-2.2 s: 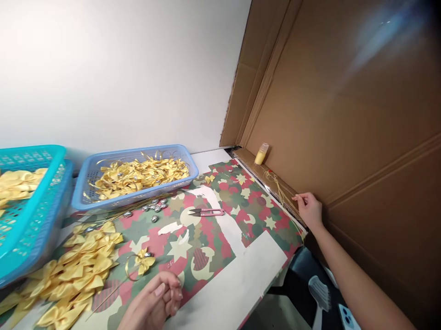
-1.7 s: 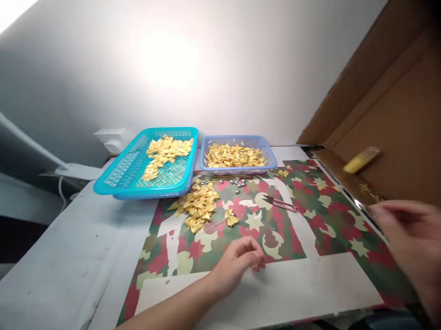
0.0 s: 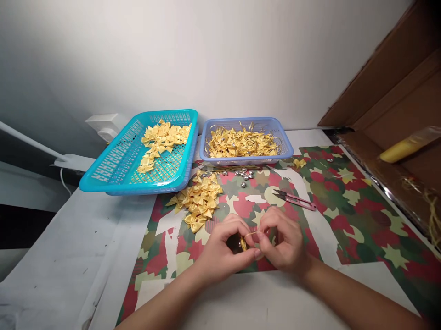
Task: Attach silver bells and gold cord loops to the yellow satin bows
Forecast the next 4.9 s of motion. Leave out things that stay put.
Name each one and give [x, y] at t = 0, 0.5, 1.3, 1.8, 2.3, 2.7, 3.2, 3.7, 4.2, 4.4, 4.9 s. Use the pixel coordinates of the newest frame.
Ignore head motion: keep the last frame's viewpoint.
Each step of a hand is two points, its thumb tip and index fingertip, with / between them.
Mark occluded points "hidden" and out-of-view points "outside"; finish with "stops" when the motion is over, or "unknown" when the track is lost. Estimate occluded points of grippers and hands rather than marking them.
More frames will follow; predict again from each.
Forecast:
yellow satin bow with silver bell and gold loop: [243, 244] [237, 218] [243, 227] [244, 234] [243, 234] [245, 227] [246, 243] [250, 252] [252, 236] [249, 232] [247, 241]
left hand: [263, 252]/[251, 253] [245, 229]/[249, 227] [247, 222]/[249, 212] [244, 219]/[247, 226] [247, 222]/[244, 224] [238, 240]/[236, 246] [261, 243]/[252, 248] [255, 235]/[258, 240] [252, 231]/[253, 234] [248, 231]/[245, 233] [250, 249]/[251, 252]
right hand: [261, 231]/[263, 240] [261, 233]/[260, 243] [265, 233]/[266, 237] [270, 232]/[269, 237] [265, 233]/[265, 238] [254, 232]/[255, 237] [257, 235]/[257, 242] [261, 239]/[258, 250] [260, 235]/[262, 230] [255, 234]/[250, 222] [259, 237]/[253, 245]

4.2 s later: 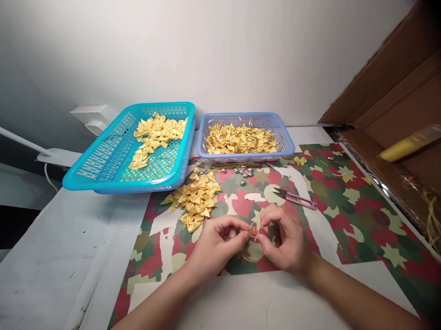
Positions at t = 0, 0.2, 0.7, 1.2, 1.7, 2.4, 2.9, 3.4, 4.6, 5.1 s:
yellow satin bow with silver bell and gold loop: [251, 236] [248, 232] [246, 242] [248, 236] [239, 238] [244, 236] [237, 237] [240, 229] [234, 228] [235, 230]
short thin yellow string: [256, 236] [253, 235] [255, 232] [256, 230] [258, 227] hidden hidden [254, 234] [244, 225] [244, 226]
left hand: [252, 232]/[253, 234] [247, 231]/[245, 233] [249, 250]/[250, 254] [247, 230]/[251, 231] [255, 238]/[259, 241] [245, 222]/[249, 229] [252, 233]/[255, 236] [250, 229]/[249, 238] [243, 220]/[243, 232] [244, 224]/[244, 235]
right hand: [261, 236]/[262, 231] [255, 234]/[250, 222] [259, 238]/[253, 246] [261, 231]/[256, 239] [264, 218]/[265, 233] [253, 234]/[252, 247] [257, 233]/[256, 244] [252, 228]/[252, 231] [248, 227]/[248, 230] [250, 223]/[254, 232]

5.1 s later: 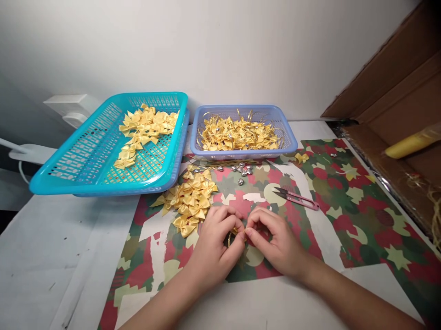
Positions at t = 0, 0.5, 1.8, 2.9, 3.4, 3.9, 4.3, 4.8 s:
yellow satin bow with silver bell and gold loop: [233, 235] [234, 236] [240, 245] [241, 245] [240, 243] [242, 245] [241, 247] [242, 252]
right hand: [249, 228]/[253, 237] [250, 228]/[251, 238] [253, 231]/[252, 243] [250, 228]/[251, 242] [248, 238]/[253, 243] [251, 234]/[256, 238] [253, 234]/[255, 243] [253, 234]/[254, 248]

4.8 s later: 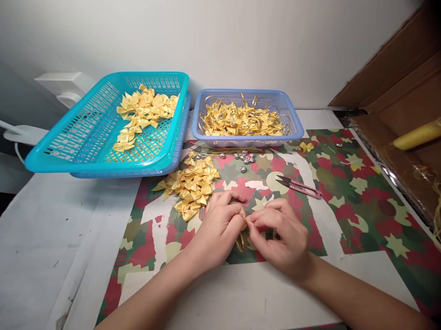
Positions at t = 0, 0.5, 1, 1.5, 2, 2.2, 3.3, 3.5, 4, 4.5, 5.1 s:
yellow satin bow with silver bell and gold loop: [243, 236] [242, 233] [242, 231] [241, 228] [242, 231] [241, 224] [241, 231] [241, 231] [242, 234] [241, 228] [245, 217]
left hand: [240, 214]/[242, 232] [240, 213]/[241, 233] [240, 212]/[242, 231] [238, 211]/[239, 230] [240, 211]/[242, 230] [238, 208]/[242, 225] [230, 220]/[234, 226] [229, 222]/[234, 227] [236, 223]/[238, 228] [228, 228]/[229, 232] [234, 219]/[238, 222]
right hand: [255, 219]/[256, 231] [250, 219]/[257, 224] [247, 217]/[253, 221] [249, 217]/[249, 226] [249, 216]/[250, 226] [249, 216]/[251, 226] [250, 213]/[253, 222] [250, 215]/[254, 224] [249, 219]/[252, 229] [250, 215]/[253, 225] [254, 204]/[257, 215]

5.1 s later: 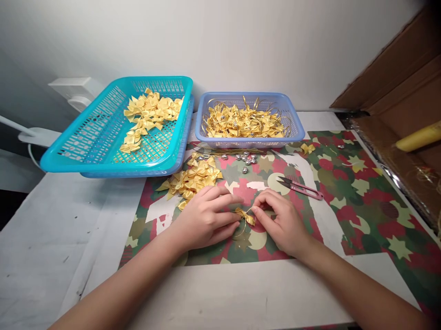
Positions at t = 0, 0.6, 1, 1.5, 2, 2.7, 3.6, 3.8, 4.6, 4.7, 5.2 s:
left hand: [236, 219]/[240, 222] [257, 205]/[258, 210] [253, 203]/[252, 209] [250, 203]/[252, 208] stops
right hand: [255, 205]/[258, 215] [255, 197]/[256, 207] [265, 210]/[263, 215] [256, 216]/[251, 218] [257, 212]/[254, 217] [255, 212]/[255, 218] [249, 209]/[250, 219] [250, 210]/[252, 220] [259, 214]/[259, 222] [255, 213]/[254, 218] [249, 209]/[249, 219]

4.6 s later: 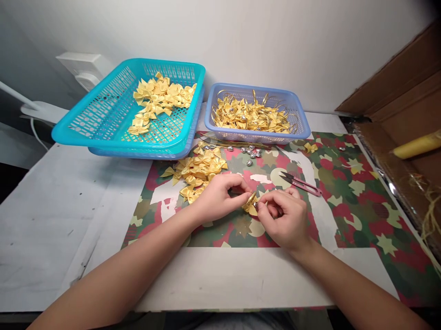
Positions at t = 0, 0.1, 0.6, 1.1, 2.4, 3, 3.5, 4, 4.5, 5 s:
right hand: [262, 203]/[261, 211] [258, 202]/[257, 207] [252, 199]/[250, 208] [252, 201]/[251, 208] [251, 200]/[251, 209] [258, 203]/[252, 205] [252, 201]/[253, 211] [255, 205]/[253, 211] [254, 203]/[254, 211] [253, 199]/[257, 206]

